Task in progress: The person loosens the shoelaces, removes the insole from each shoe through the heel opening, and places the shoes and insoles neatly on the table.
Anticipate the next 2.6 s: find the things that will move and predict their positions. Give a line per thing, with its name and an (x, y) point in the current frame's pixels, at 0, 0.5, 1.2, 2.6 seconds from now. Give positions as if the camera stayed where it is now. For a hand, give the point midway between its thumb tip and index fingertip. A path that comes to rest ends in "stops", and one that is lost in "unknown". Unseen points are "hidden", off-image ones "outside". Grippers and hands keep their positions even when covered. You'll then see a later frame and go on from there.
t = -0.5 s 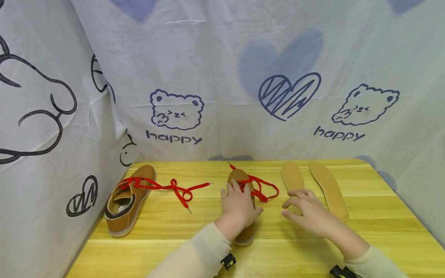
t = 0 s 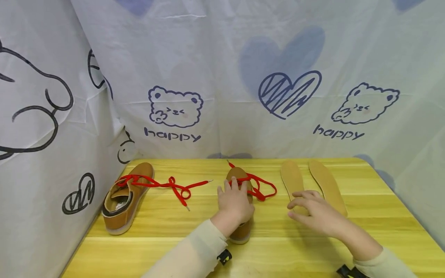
brown leather shoe with red laces: (239, 205) (229, 204) (211, 201) (171, 199)
left hand: (246, 189) (236, 188) (218, 186) (179, 183)
right hand: (281, 208) (292, 206) (310, 199) (341, 181)

